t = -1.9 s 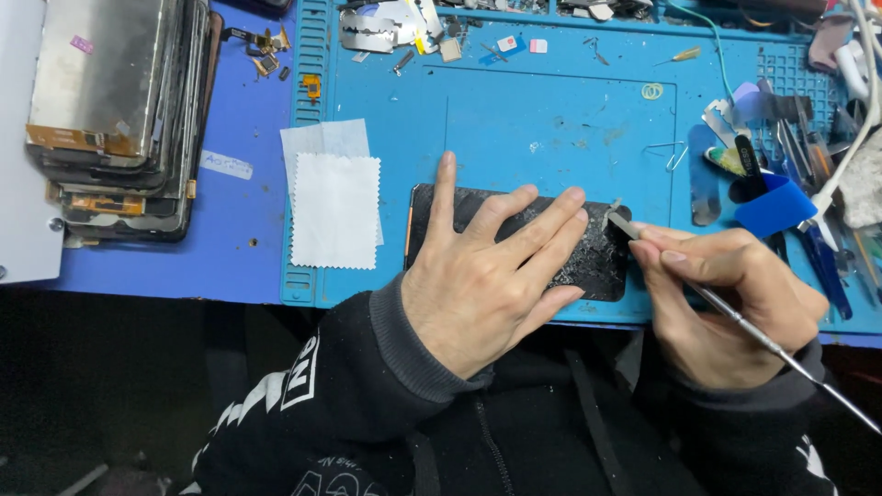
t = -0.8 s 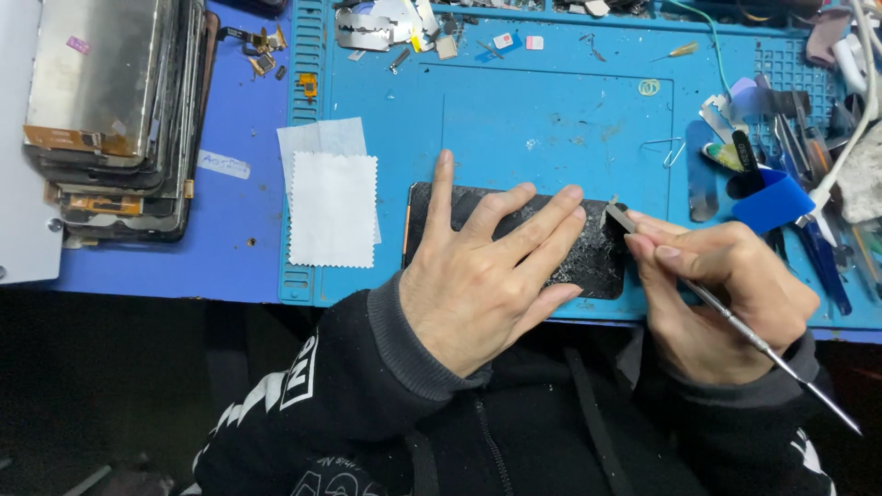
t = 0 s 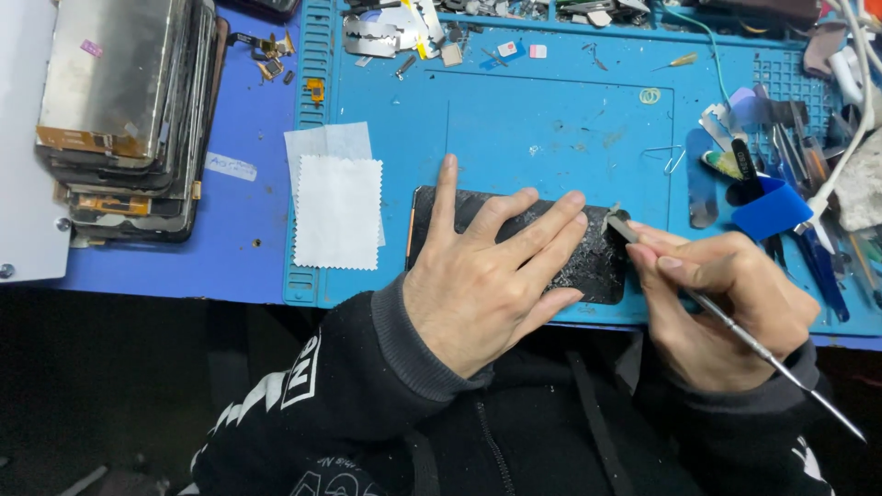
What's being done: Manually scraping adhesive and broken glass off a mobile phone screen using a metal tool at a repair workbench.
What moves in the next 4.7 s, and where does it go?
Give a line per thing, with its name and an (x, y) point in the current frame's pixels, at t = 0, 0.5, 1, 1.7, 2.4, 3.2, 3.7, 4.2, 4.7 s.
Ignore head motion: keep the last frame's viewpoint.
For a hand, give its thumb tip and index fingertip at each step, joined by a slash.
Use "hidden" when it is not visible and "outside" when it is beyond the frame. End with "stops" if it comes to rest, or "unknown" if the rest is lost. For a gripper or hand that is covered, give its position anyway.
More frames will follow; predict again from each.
metal scraper with flat blade: (736, 329) (732, 323) (743, 324) (735, 314) (746, 322) (748, 320) (751, 316) (745, 310) (769, 309)
right hand: (631, 244)/(674, 270) (633, 237)/(675, 266) (635, 236)/(675, 271) (641, 226)/(678, 262) (644, 234)/(681, 266) (645, 233)/(682, 262) (641, 233)/(680, 262) (646, 232)/(687, 260) (655, 236)/(699, 258)

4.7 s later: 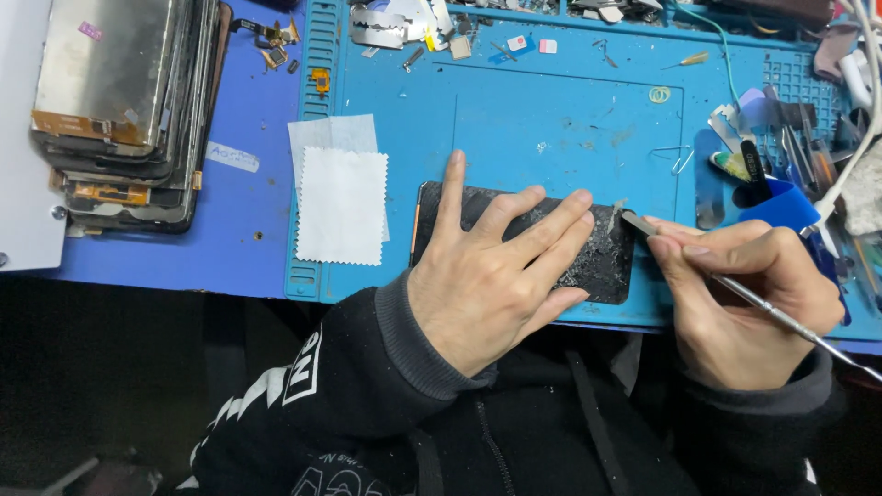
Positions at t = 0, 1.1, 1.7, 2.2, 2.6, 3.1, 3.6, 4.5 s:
metal scraper with flat blade: (770, 310) (760, 309) (762, 309) (759, 307) (749, 307) (755, 308) (762, 316) (759, 317)

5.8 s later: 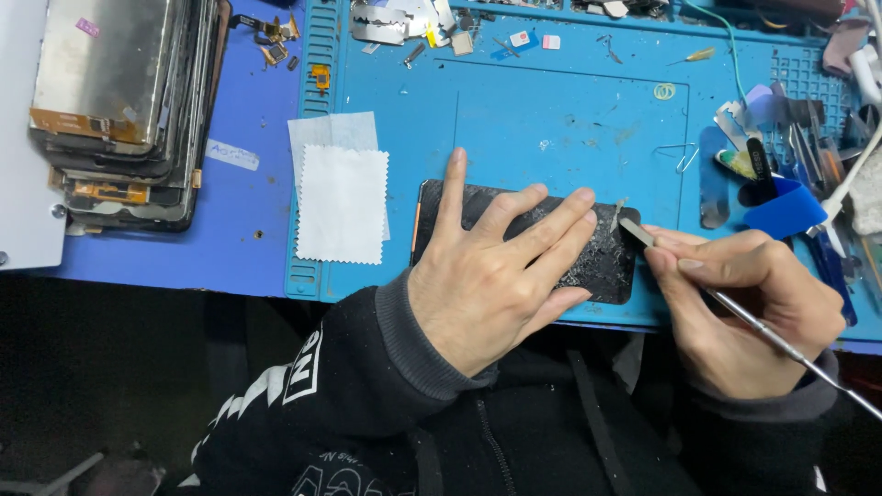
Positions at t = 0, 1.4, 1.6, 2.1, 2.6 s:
metal scraper with flat blade: (759, 327) (795, 210) (780, 219) (780, 223) (773, 230)
right hand: (659, 247)/(695, 273) (700, 213)/(743, 204) (686, 212)/(732, 223) (685, 216)/(732, 223) (679, 219)/(729, 227)

